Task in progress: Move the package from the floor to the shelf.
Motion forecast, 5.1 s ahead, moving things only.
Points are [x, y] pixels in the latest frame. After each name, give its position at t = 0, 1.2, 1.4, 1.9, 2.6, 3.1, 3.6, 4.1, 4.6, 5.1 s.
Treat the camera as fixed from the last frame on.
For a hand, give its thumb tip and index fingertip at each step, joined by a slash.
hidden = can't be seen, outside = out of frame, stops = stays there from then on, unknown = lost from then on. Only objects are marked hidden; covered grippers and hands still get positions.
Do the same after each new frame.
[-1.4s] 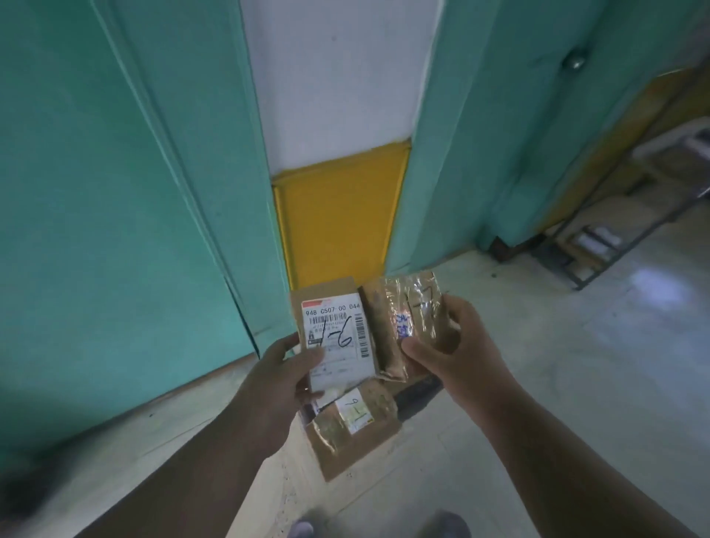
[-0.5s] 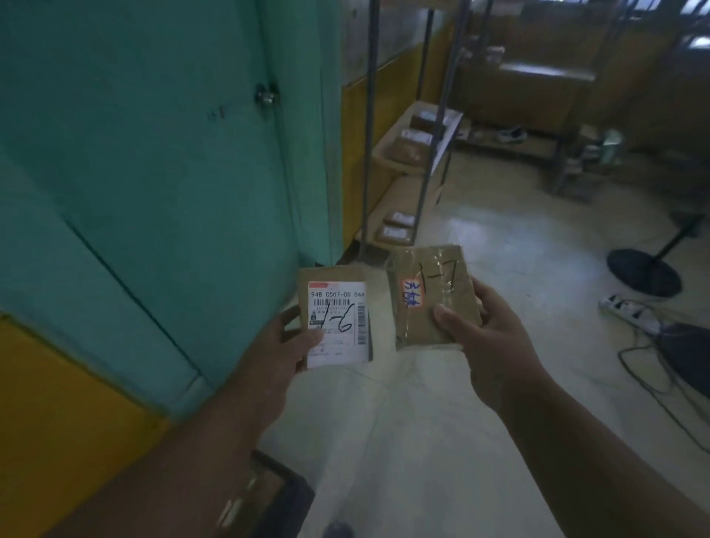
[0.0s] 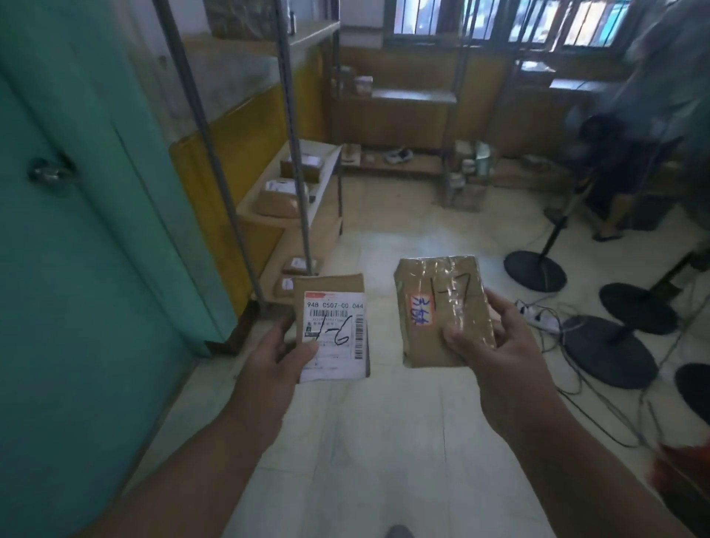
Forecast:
small cardboard box with red-and-white label marked 1-6: [331, 328] [409, 152] [394, 141] [370, 113] [353, 121] [339, 124] [340, 141] [346, 118] [371, 37] outside
small taped parcel with orange sticker marked 1-7: [444, 311] [464, 123] [438, 108] [400, 88] [353, 104] [328, 118] [314, 157] stops
left hand: [315, 346]/[312, 313] [401, 157]/[402, 148] [388, 147]/[387, 137] [366, 116]/[363, 108] [357, 118]/[343, 121] [346, 122]/[332, 126] [347, 142]/[337, 141] [351, 120]/[342, 116] [377, 44]/[354, 47] outside
right hand: [447, 335]/[471, 289] [466, 128]/[473, 113] [441, 107]/[442, 104] [404, 94]/[403, 82] [359, 105]/[350, 99] [334, 118]/[325, 115] [317, 152]/[308, 154] [347, 113]/[335, 119] [380, 37]/[362, 30] outside

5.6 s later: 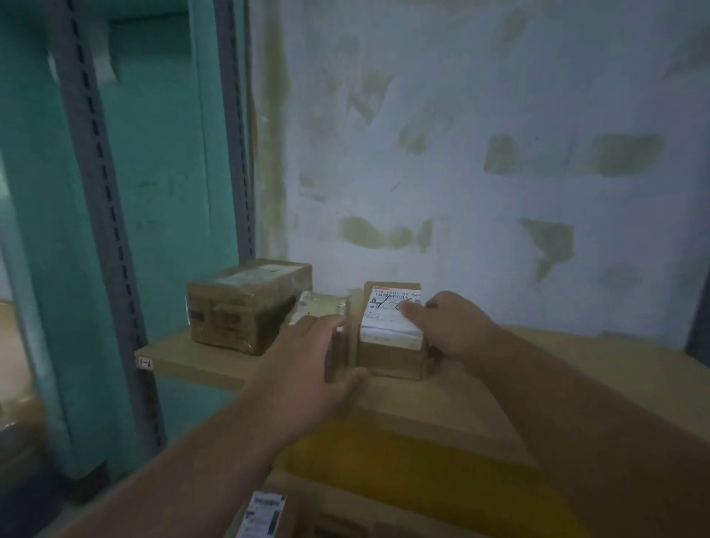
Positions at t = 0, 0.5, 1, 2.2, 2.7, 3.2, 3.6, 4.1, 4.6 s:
left hand: [373, 365]/[348, 303] [311, 372]/[301, 324] outside outside outside outside outside outside outside
right hand: [401, 300]/[418, 324] [307, 307]/[324, 273] outside outside outside outside outside outside outside

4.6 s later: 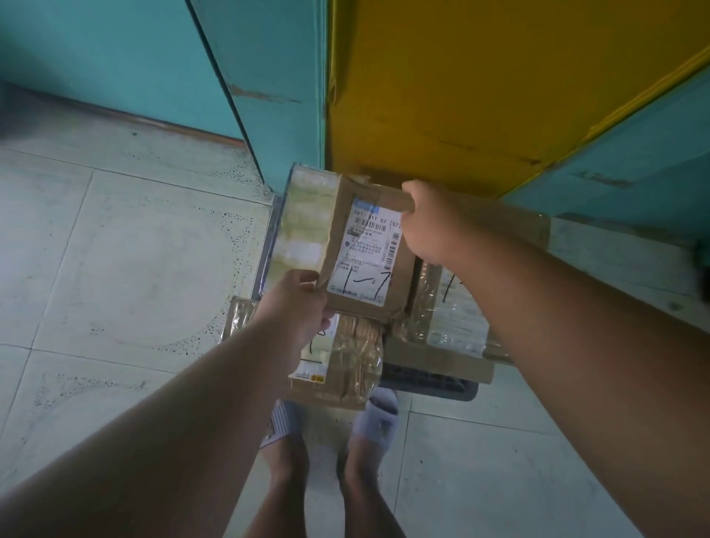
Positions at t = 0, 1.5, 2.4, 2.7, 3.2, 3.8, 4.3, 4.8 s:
cardboard box with blue-and-white label marked 1-7: [367, 250] hidden hidden hidden hidden hidden hidden outside

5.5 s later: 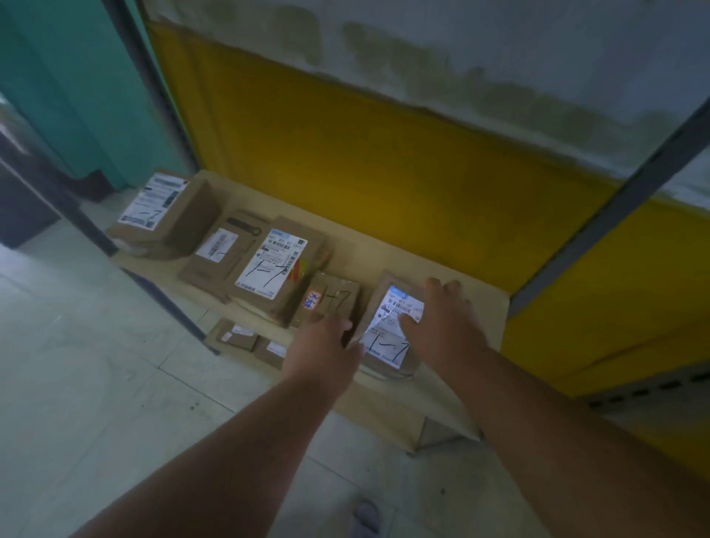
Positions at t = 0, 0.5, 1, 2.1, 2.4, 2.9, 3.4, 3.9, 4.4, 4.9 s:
left hand: [359, 340]/[350, 325] [85, 412]/[76, 383] outside outside outside outside outside outside outside outside
right hand: [403, 312]/[424, 290] [12, 340]/[54, 275] outside outside outside outside outside outside outside outside

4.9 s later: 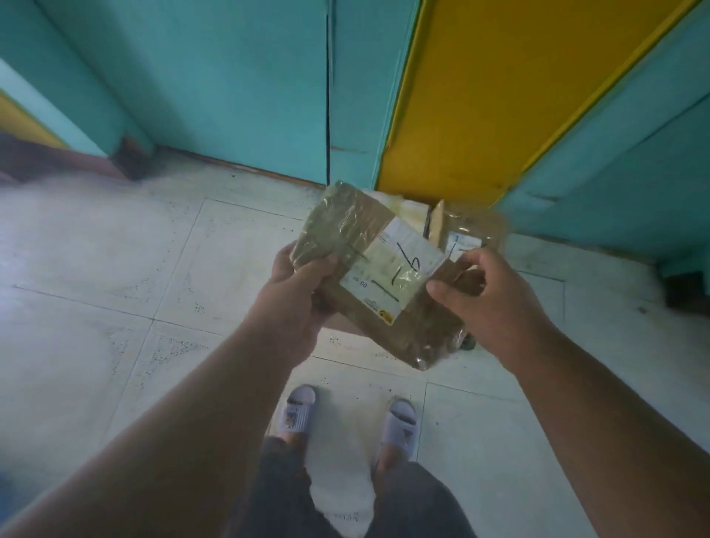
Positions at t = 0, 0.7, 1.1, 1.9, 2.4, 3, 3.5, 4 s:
tape-wrapped parcel with yellowish label marked 1-6: [385, 275] outside hidden hidden hidden hidden hidden hidden

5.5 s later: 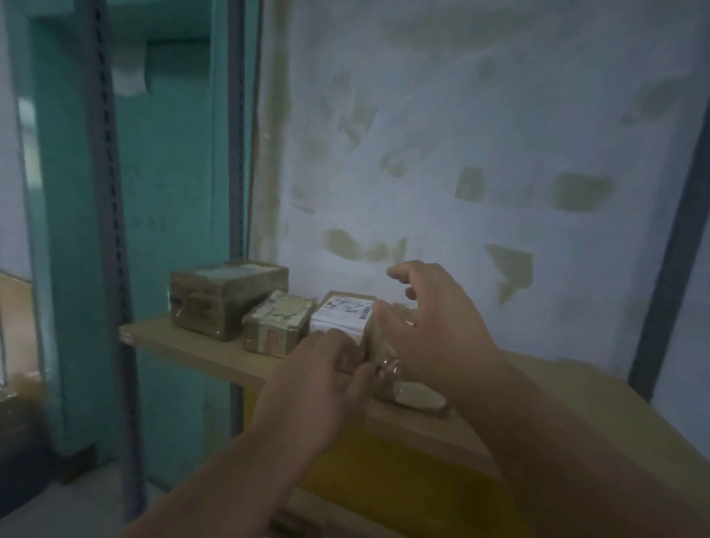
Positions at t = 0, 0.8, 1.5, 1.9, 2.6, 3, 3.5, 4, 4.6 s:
left hand: [375, 362]/[363, 355] outside outside outside outside outside outside outside outside
right hand: [377, 297]/[385, 266] outside outside outside outside outside outside/[11, 381] outside outside

